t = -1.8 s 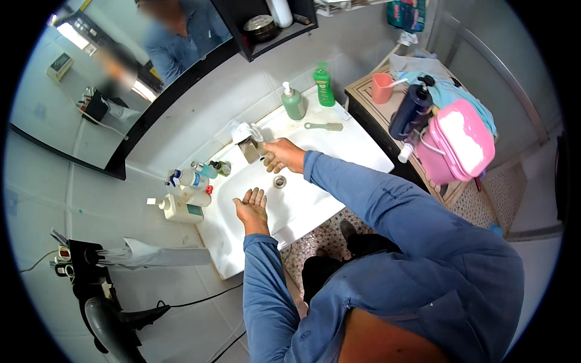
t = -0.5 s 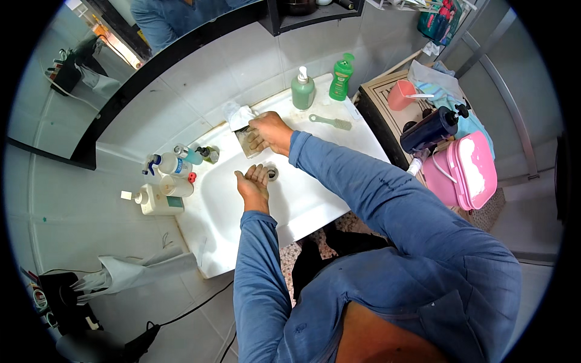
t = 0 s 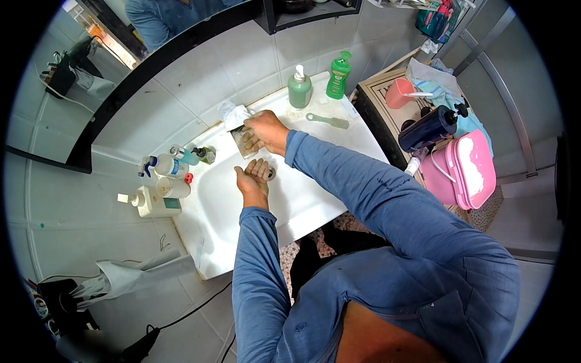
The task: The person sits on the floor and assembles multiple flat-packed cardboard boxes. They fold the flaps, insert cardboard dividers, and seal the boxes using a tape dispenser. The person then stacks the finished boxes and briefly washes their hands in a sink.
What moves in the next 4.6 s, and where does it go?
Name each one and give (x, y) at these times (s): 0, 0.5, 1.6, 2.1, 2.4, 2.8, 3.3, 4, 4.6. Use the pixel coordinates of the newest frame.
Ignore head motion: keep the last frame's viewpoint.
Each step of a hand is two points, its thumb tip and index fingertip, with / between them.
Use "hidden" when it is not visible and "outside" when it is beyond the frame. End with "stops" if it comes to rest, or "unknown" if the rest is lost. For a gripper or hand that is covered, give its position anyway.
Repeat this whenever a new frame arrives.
left hand: (236, 168)/(255, 160) (238, 164)/(258, 157) (255, 160)/(265, 156) (256, 161)/(264, 158) (253, 164)/(263, 160) (255, 160)/(262, 158) (247, 161)/(258, 157) (253, 151)/(264, 150) (262, 164)/(260, 163)
right hand: (244, 123)/(244, 129) (243, 123)/(243, 130) (255, 163)/(253, 167) (252, 159)/(251, 160) (249, 179)/(248, 169) (253, 164)/(253, 160) (251, 165)/(246, 166) (263, 145)/(260, 152) (250, 162)/(248, 166)

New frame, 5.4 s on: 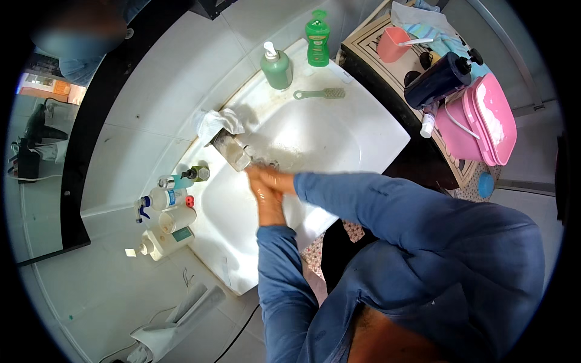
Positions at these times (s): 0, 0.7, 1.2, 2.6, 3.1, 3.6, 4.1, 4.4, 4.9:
left hand: (244, 166)/(255, 155) (244, 168)/(252, 156) (256, 158)/(259, 155) (250, 158)/(253, 156) (243, 187)/(258, 177) (244, 241)/(257, 233) (319, 314)/(318, 315) (340, 341)/(339, 341) (361, 360)/(363, 357)
right hand: (247, 160)/(248, 156) (243, 175)/(242, 167) (257, 186)/(258, 176) (258, 160)/(251, 166) (269, 146)/(265, 131) (250, 126)/(224, 122) (286, 188)/(285, 184) (305, 269)/(302, 266) (326, 359)/(324, 356)

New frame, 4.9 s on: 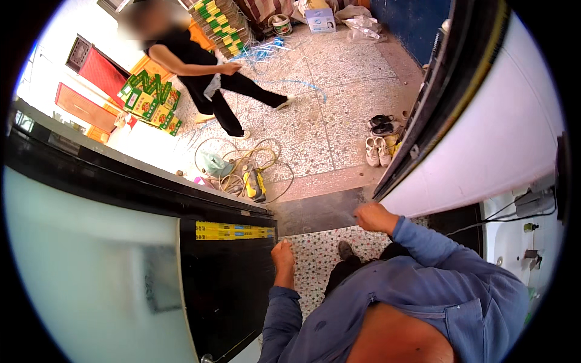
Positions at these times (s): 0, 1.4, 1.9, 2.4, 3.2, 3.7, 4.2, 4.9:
left hand: (287, 241)/(292, 246) (237, 177)/(237, 178) (215, 153)/(216, 153) (174, 143)/(174, 142) (146, 154)/(148, 152) (128, 171)/(127, 171) (123, 173)/(123, 174) (104, 175)/(104, 175)
right hand: (359, 221)/(361, 218) (246, 79)/(245, 80) (208, 78)/(207, 80) (171, 85)/(170, 87) (116, 134)/(118, 135) (123, 127)/(124, 125) (115, 135)/(115, 135) (100, 132)/(100, 133)

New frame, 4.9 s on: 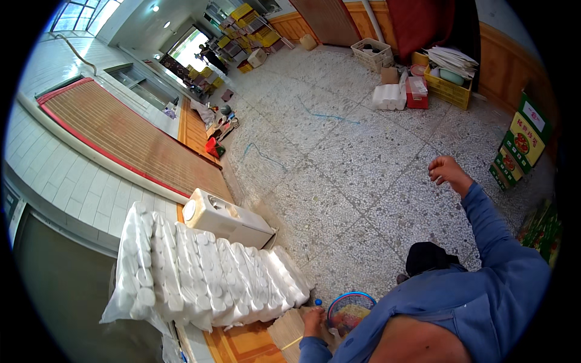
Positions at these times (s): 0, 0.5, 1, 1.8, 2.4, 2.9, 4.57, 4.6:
bamboo door curtain with red trim: (138, 141) (138, 141) (138, 141) (154, 163) (152, 161) (156, 151) (197, 111) (200, 108)
left hand: (321, 309)/(323, 309) (277, 248)/(280, 251) (256, 211)/(258, 214) (168, 189)/(163, 198) (163, 192)/(158, 199) (162, 192)/(163, 196) (202, 107)/(203, 109) (203, 106)/(204, 107)
right hand: (434, 173)/(431, 170) (351, 138)/(353, 136) (298, 117)/(298, 113) (252, 131)/(253, 130) (235, 134)/(236, 134) (235, 136)/(237, 136) (213, 117)/(215, 117) (214, 114)/(215, 112)

